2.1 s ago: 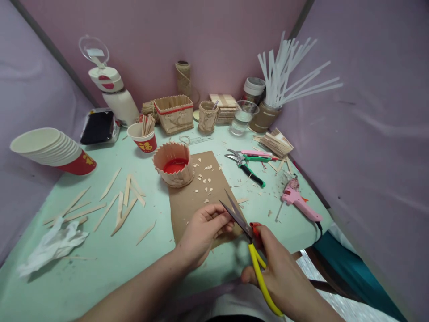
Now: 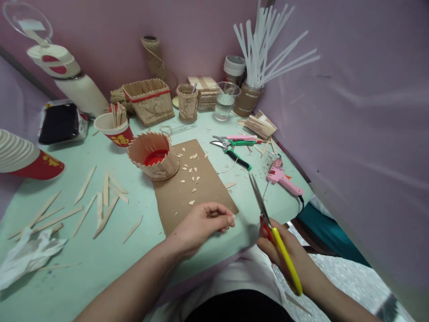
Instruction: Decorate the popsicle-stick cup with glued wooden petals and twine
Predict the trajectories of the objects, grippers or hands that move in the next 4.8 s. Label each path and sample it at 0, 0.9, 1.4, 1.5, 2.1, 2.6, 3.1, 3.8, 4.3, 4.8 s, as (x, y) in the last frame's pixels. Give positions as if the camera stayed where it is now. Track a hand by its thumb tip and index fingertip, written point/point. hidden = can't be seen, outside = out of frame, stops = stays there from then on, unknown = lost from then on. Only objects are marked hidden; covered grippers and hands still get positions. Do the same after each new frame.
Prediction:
red and yellow scissors: (267, 224) (246, 226) (250, 236) (251, 237) (255, 215) (241, 219) (242, 223) (267, 213) (248, 215) (244, 219)
small wooden petal: (233, 222) (227, 210) (228, 219) (231, 220) (230, 211) (221, 203) (224, 206) (233, 217) (225, 205) (224, 203)
left hand: (239, 219)/(234, 220) (228, 213)/(229, 212) (231, 219)/(231, 220) (233, 218)/(232, 221) (233, 210)/(230, 214) (225, 201)/(224, 203) (227, 203)/(226, 205) (238, 216)/(233, 219) (229, 202)/(224, 206) (227, 202)/(223, 204)
right hand: (251, 235)/(265, 242) (241, 251)/(247, 229) (241, 250)/(251, 246) (244, 247)/(254, 248) (234, 235)/(246, 220) (232, 241)/(244, 223) (230, 236)/(244, 230) (234, 217)/(241, 212) (232, 234)/(246, 216) (233, 245)/(246, 221)

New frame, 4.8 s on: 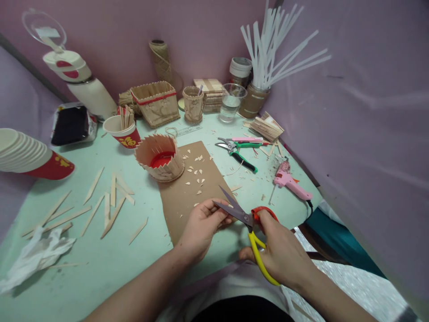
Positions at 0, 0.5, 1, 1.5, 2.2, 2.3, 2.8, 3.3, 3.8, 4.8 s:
right hand: (239, 250)/(252, 225) (239, 242)/(255, 234) (245, 240)/(261, 232) (243, 231)/(255, 231) (238, 241)/(249, 224) (237, 240)/(249, 223) (237, 238)/(248, 225) (239, 241)/(249, 235) (243, 242)/(252, 228) (245, 239)/(250, 238)

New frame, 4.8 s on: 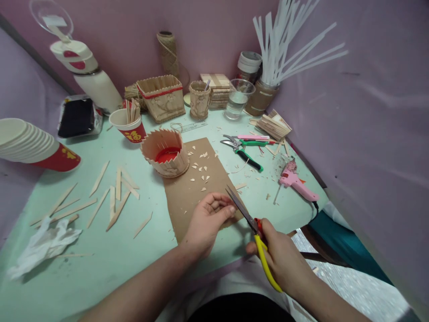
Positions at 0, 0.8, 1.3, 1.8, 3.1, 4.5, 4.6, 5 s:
red and yellow scissors: (256, 229) (256, 225) (256, 230) (285, 219) (257, 222) (261, 224) stops
left hand: (238, 206)/(229, 203) (235, 206)/(227, 198) (236, 206)/(227, 202) (243, 211)/(230, 203) (239, 202)/(234, 206) (241, 208)/(236, 208) stops
right hand: (249, 237)/(254, 236) (248, 245)/(257, 231) (249, 241)/(253, 235) (251, 222)/(259, 215) (245, 247)/(259, 226) (256, 247)/(264, 229) stops

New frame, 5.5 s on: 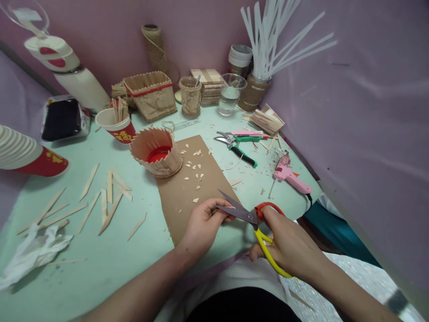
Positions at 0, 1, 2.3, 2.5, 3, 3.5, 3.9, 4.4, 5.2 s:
red and yellow scissors: (255, 220) (270, 206) (248, 212) (243, 212) (242, 213) (244, 216) (256, 205) (267, 196) (260, 166)
small wooden petal: (231, 207) (235, 211) (223, 201) (222, 195) (222, 196) (225, 198) (228, 201) (233, 205) (230, 203)
left hand: (232, 209)/(232, 210) (238, 205)/(235, 208) (229, 197)/(224, 202) (224, 194)/(220, 198) (225, 196)/(223, 198) (227, 197)/(223, 199) (231, 198)/(228, 202) (235, 201)/(235, 213) (233, 200)/(229, 209)
right hand: (250, 243)/(259, 223) (244, 216)/(256, 212) (237, 226)/(249, 215) (234, 228)/(248, 217) (233, 227)/(247, 218) (237, 226)/(250, 223) (239, 215)/(255, 217) (234, 203)/(250, 201) (252, 179)/(261, 177)

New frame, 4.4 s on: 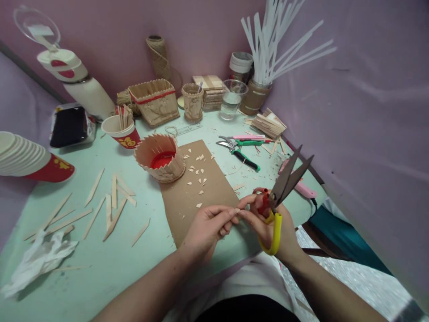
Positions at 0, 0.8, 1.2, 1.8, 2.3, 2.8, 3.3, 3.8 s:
red and yellow scissors: (271, 202) (263, 171) (240, 145) stops
small wooden petal: (237, 211) (234, 209) (224, 200) (217, 195) (226, 199) (232, 208) (230, 208) (227, 206)
left hand: (239, 207)/(239, 218) (237, 206)/(234, 214) (227, 199)/(223, 206) (218, 196)/(215, 199) (221, 200)/(223, 199) (229, 209)/(234, 208) (233, 209)/(225, 201) (230, 208)/(225, 201)
right hand: (239, 208)/(254, 207) (256, 184)/(264, 182) (250, 154)/(253, 148) (218, 196)/(214, 190) (226, 196)/(224, 197) (228, 208)/(230, 210) (231, 205)/(227, 210) (278, 184)/(272, 174)

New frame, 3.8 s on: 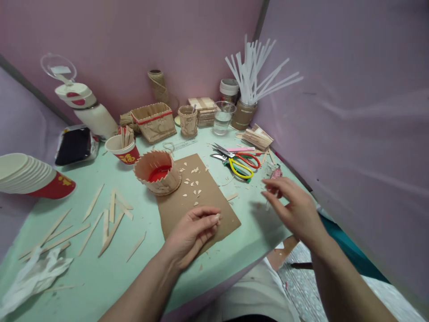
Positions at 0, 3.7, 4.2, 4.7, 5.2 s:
small wooden petal: (219, 216) (205, 209) (205, 209) (183, 221) (152, 213)
pink hot glue gun: (276, 176) (260, 220) (287, 186) (276, 196) hidden
left hand: (220, 217)/(217, 211) (205, 210)/(203, 196) (205, 210)/(202, 196) (185, 222)/(180, 206) (152, 215)/(137, 203)
right hand: (265, 193)/(260, 184) (245, 228)/(228, 222) (287, 201)/(282, 190) (265, 195)/(263, 174) (170, 178)/(163, 185)

